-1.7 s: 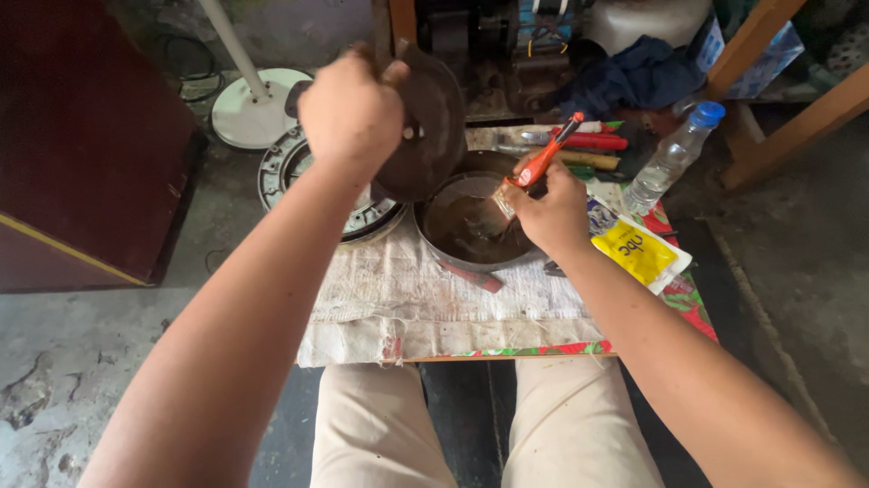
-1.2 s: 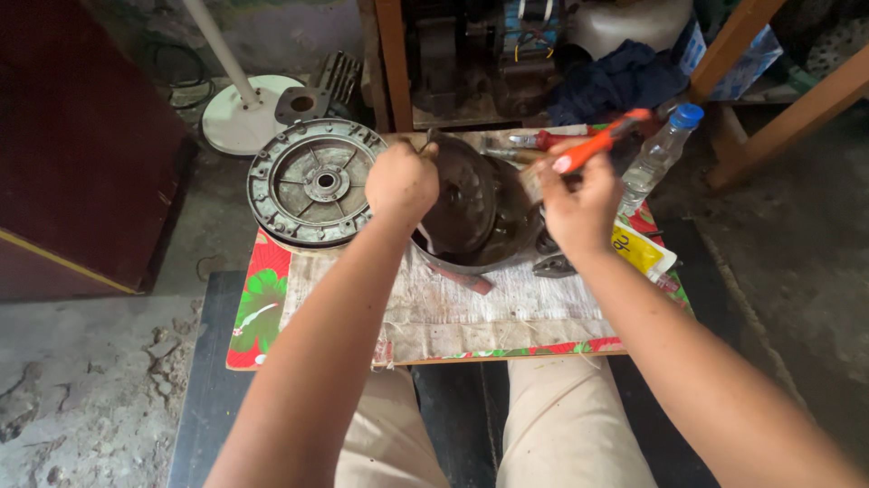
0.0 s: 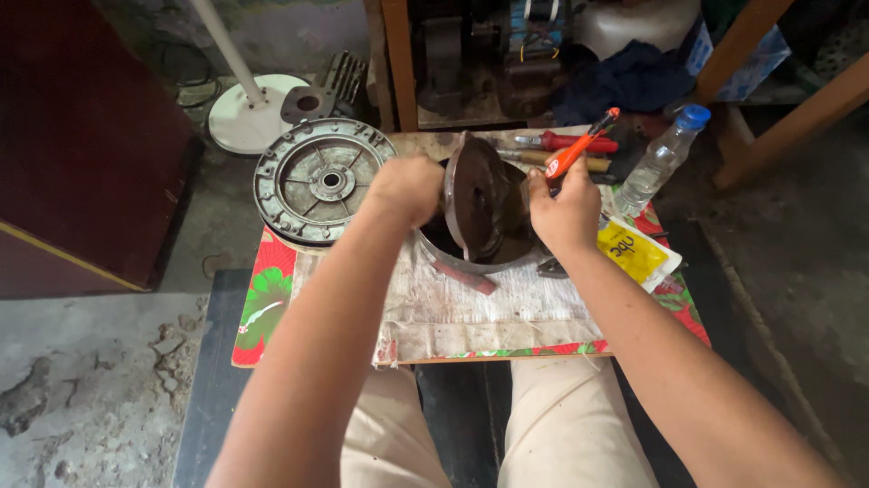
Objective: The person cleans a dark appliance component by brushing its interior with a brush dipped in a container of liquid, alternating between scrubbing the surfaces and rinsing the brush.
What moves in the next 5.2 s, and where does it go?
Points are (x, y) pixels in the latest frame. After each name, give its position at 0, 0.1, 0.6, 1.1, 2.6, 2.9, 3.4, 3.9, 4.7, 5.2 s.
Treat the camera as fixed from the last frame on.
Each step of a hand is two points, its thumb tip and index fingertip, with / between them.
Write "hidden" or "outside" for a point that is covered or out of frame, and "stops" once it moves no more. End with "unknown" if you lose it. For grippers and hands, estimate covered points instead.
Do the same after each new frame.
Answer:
dark round metal cover: (475, 198) (468, 201) (461, 206) (459, 207) (439, 180) (441, 196) (439, 199) (446, 204) stops
orange-handled paintbrush: (563, 160) (560, 159) (555, 161) (551, 163) (508, 182) (524, 173) (503, 181) (507, 181) (534, 163) (522, 155)
short white tube: hidden hidden hidden (399, 183) (341, 198) stops
left hand: (421, 193)/(427, 194) (407, 170)/(412, 165) (401, 206)/(399, 189) (371, 176)/(376, 172) (413, 163)/(404, 128) (408, 181)/(399, 157) (406, 183)/(398, 164) (412, 176)/(399, 166) (414, 180)/(397, 168) (416, 182)/(398, 169)
right hand: (534, 171)/(553, 161) (532, 174)/(553, 163) (529, 180)/(548, 166) (527, 181)/(546, 168) (480, 205)/(495, 198) (492, 188)/(504, 180) (466, 197)/(480, 189) (493, 193)/(497, 189) (493, 168)/(513, 165) (494, 183)/(502, 179)

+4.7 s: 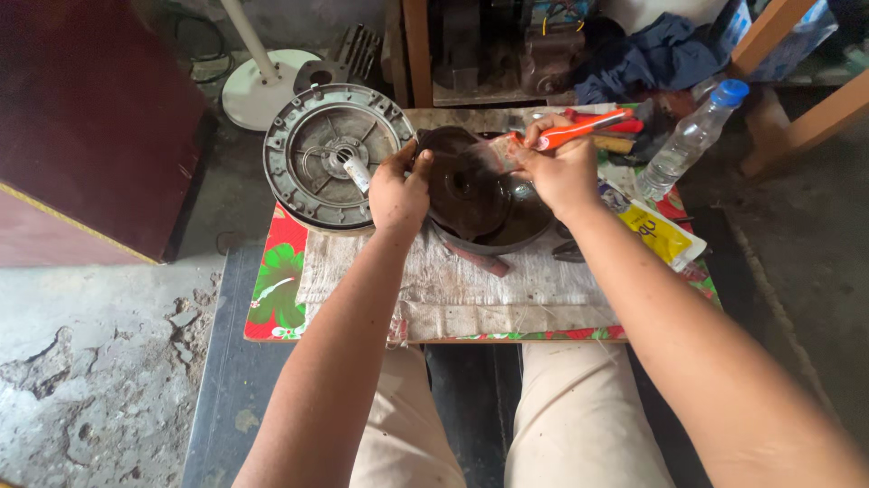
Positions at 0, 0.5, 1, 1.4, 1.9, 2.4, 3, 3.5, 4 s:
dark round metal cover: (462, 182) (465, 181) (462, 180) (454, 182) (427, 165) (447, 177) (461, 180) stops
orange-handled paintbrush: (554, 137) (542, 129) (517, 132) (556, 120) (539, 146) (580, 115) (539, 135) (529, 120) (517, 129)
left hand: (429, 153)/(411, 141) (431, 156)/(413, 143) (433, 170)/(413, 140) (418, 174)/(407, 143) (391, 158)/(376, 129) (415, 165)/(402, 136) (426, 151)/(412, 136) (425, 157)/(413, 139) (422, 163)/(411, 139)
right hand: (511, 142)/(533, 139) (511, 158)/(521, 153) (490, 159)/(501, 156) (528, 139)/(536, 131) (513, 177)/(520, 169) (542, 117)/(556, 107) (503, 127)/(516, 127) (488, 122)/(507, 119) (476, 142)/(495, 137)

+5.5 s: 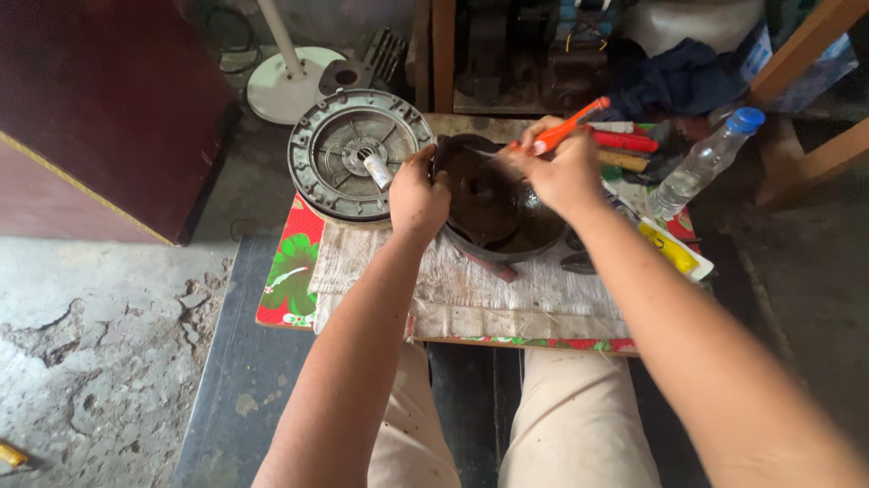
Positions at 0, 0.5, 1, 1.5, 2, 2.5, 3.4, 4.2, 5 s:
dark round metal cover: (477, 187) (476, 193) (476, 188) (476, 189) (461, 169) (459, 171) (491, 192) (478, 196) (477, 193)
orange-handled paintbrush: (546, 141) (535, 148) (557, 151) (531, 148) (583, 152) (538, 155) (566, 175) (550, 137) (547, 146)
left hand: (441, 170)/(431, 142) (446, 173)/(432, 146) (447, 175)/(431, 147) (446, 175)/(429, 145) (422, 154)/(415, 123) (429, 155)/(418, 126) (452, 200)/(439, 153) (445, 203)/(434, 161) (442, 202)/(433, 160)
right hand: (510, 153)/(525, 150) (501, 164)/(519, 156) (519, 153)/(536, 151) (493, 165)/(511, 159) (549, 173)/(560, 162) (531, 183)/(525, 180) (537, 175)/(548, 174) (519, 151)/(530, 140) (520, 163)/(531, 154)

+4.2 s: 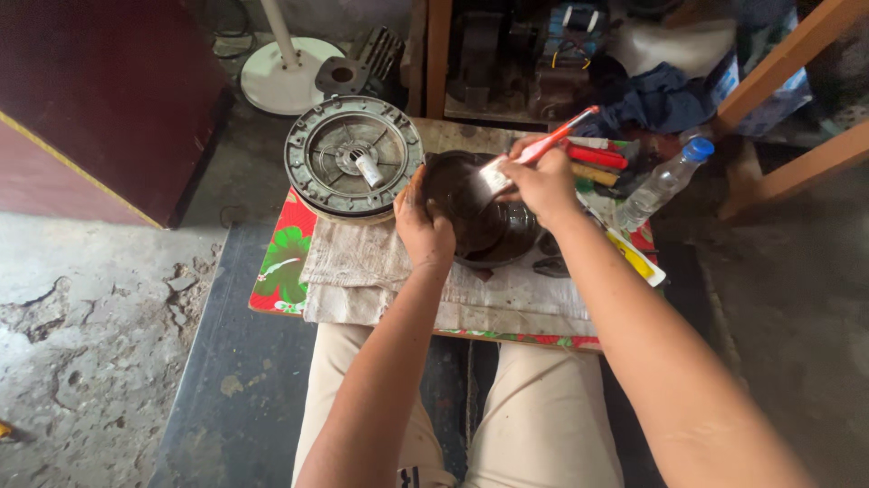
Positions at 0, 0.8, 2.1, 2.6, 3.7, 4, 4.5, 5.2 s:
orange-handled paintbrush: (530, 155) (527, 162) (521, 160) (504, 160) (529, 177) (510, 181) (525, 183) (524, 176)
right hand: (502, 166)/(511, 156) (502, 175)/(512, 168) (499, 177)/(509, 172) (478, 175)/(490, 169) (504, 200)/(516, 192) (484, 206)/(497, 198) (496, 206)/(510, 195) (494, 199)/(505, 191)

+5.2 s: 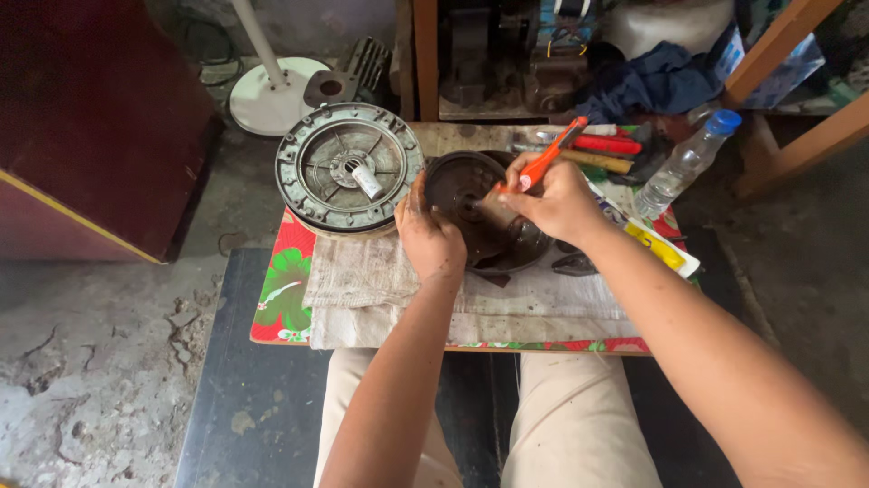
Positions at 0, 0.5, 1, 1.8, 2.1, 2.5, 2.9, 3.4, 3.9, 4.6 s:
orange-handled paintbrush: (532, 172) (515, 157) (536, 141) (526, 148) (524, 165) (521, 169) (526, 167) (535, 150) (512, 154) (550, 154)
right hand: (502, 201)/(513, 190) (478, 173)/(495, 168) (508, 159)/(518, 152) (497, 172)/(509, 167) (501, 195)/(511, 184) (496, 203)/(510, 191) (495, 198)/(508, 189) (508, 172)/(522, 168) (486, 176)/(502, 175) (522, 181)/(536, 174)

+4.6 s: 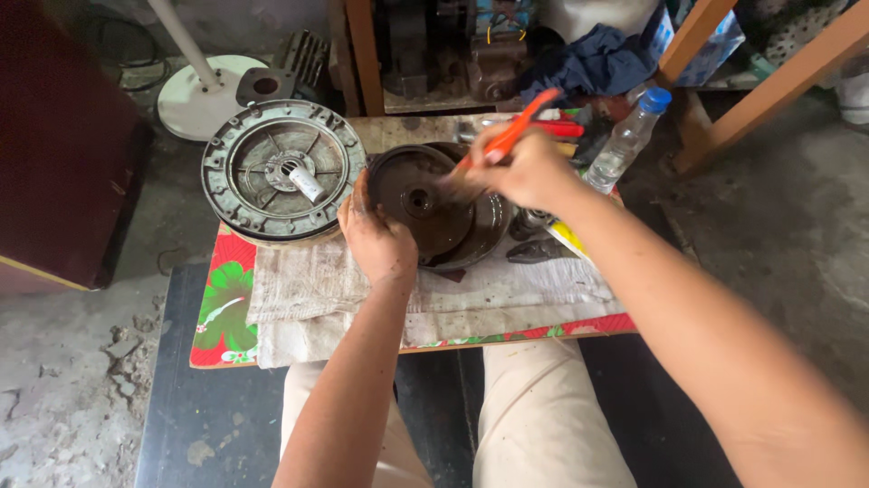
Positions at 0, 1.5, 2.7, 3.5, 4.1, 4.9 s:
dark round metal cover: (420, 201) (470, 150) (430, 171) (437, 158) (436, 168) (433, 181)
orange-handled paintbrush: (497, 146) (534, 173) (509, 163) (540, 143) (494, 185) (526, 181)
left hand: (382, 214)/(366, 170) (461, 160)/(461, 127) (436, 125)/(415, 118) (442, 117)/(436, 108) (439, 138)/(437, 114) (457, 126)/(448, 124)
right hand: (471, 176)/(484, 168) (497, 188)/(509, 186) (475, 152)/(480, 149) (491, 142)/(512, 141) (465, 220)/(477, 212) (552, 150)/(548, 146)

